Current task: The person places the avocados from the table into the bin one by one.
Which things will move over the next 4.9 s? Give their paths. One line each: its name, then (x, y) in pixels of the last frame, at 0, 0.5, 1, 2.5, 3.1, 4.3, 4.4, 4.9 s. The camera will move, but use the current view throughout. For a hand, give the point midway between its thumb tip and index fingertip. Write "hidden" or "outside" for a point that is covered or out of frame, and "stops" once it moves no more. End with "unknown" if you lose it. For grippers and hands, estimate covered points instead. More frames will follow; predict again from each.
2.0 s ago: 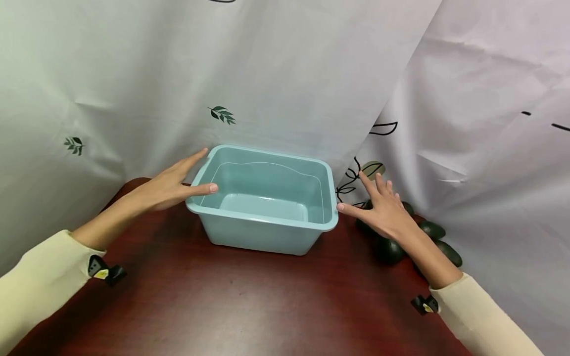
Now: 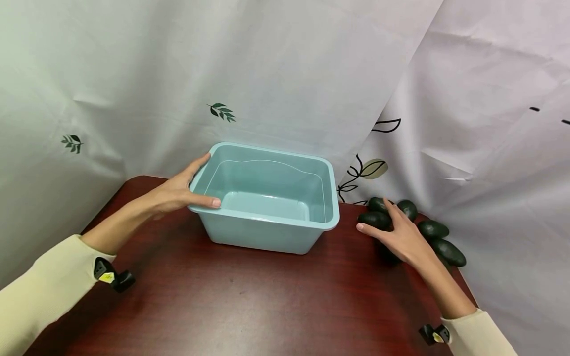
dark green avocado: (389, 252) (389, 252) (389, 252) (390, 243) (391, 244) (389, 244) (390, 243) (390, 239)
right hand: (371, 211) (380, 216) (389, 223) (386, 236) (390, 246) (391, 244) (391, 243) (391, 239)

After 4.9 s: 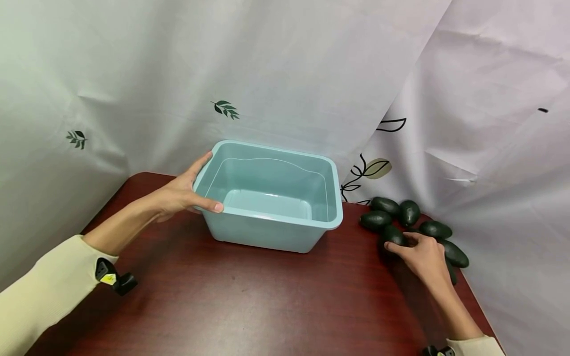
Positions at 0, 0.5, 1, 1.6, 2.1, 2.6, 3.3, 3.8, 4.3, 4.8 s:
dark green avocado: (393, 239) (395, 232) (395, 225) (395, 217) (388, 208) (382, 197) (377, 190) (376, 188) (372, 182) (365, 176)
right hand: (394, 240) (396, 235) (398, 228) (396, 217) (389, 209) (382, 198) (375, 191) (374, 189) (370, 184) (363, 178)

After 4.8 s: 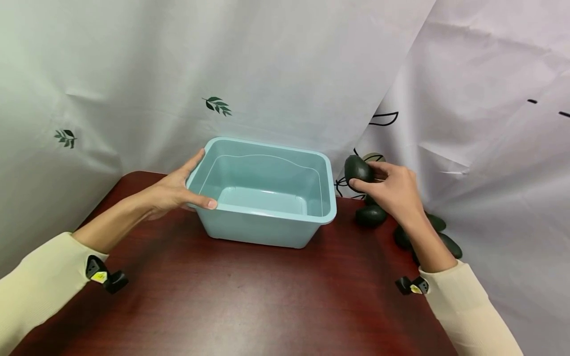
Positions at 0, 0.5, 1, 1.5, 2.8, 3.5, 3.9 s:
dark green avocado: (358, 171) (353, 166) (347, 164) (336, 159) (314, 155) (303, 159) (298, 205)
right hand: (357, 173) (351, 169) (345, 166) (333, 162) (311, 156) (300, 160) (304, 157)

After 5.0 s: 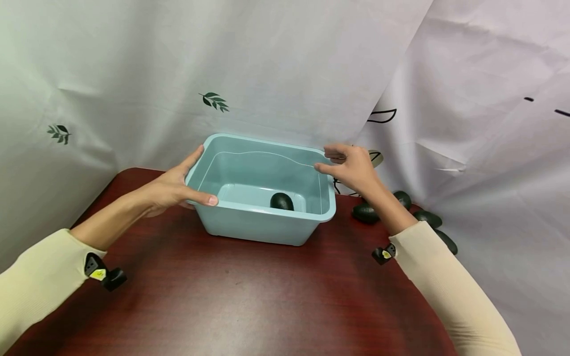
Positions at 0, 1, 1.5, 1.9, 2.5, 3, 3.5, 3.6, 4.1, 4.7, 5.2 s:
right hand: (317, 157) (331, 163) (337, 172) (342, 178) (351, 185) (361, 189) (365, 192) (366, 193) (370, 198) (371, 203) (369, 207)

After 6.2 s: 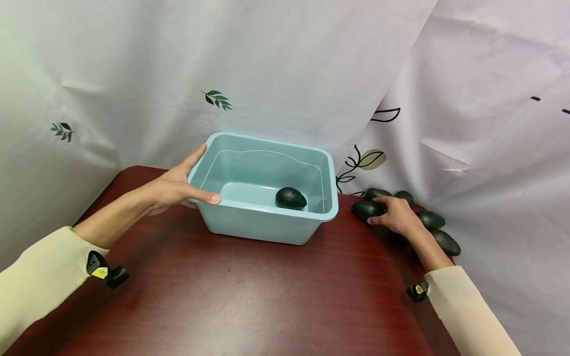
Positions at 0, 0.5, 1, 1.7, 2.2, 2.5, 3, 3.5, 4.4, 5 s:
dark green avocado: (368, 210) (367, 209) (367, 208) (369, 201) (371, 194) (369, 190) (368, 184) (367, 176) (366, 161) (365, 151)
right hand: (370, 210) (368, 208) (369, 208) (370, 202) (371, 195) (370, 191) (369, 184) (368, 176) (367, 161) (365, 152)

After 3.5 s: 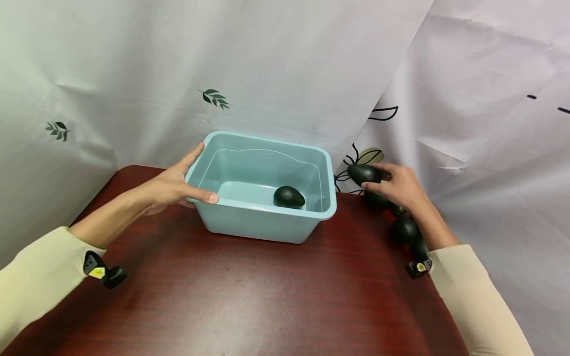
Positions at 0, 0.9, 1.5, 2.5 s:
dark green avocado: (365, 175) (364, 159) (363, 150) (345, 138)
right hand: (366, 175) (365, 160) (363, 151) (344, 138)

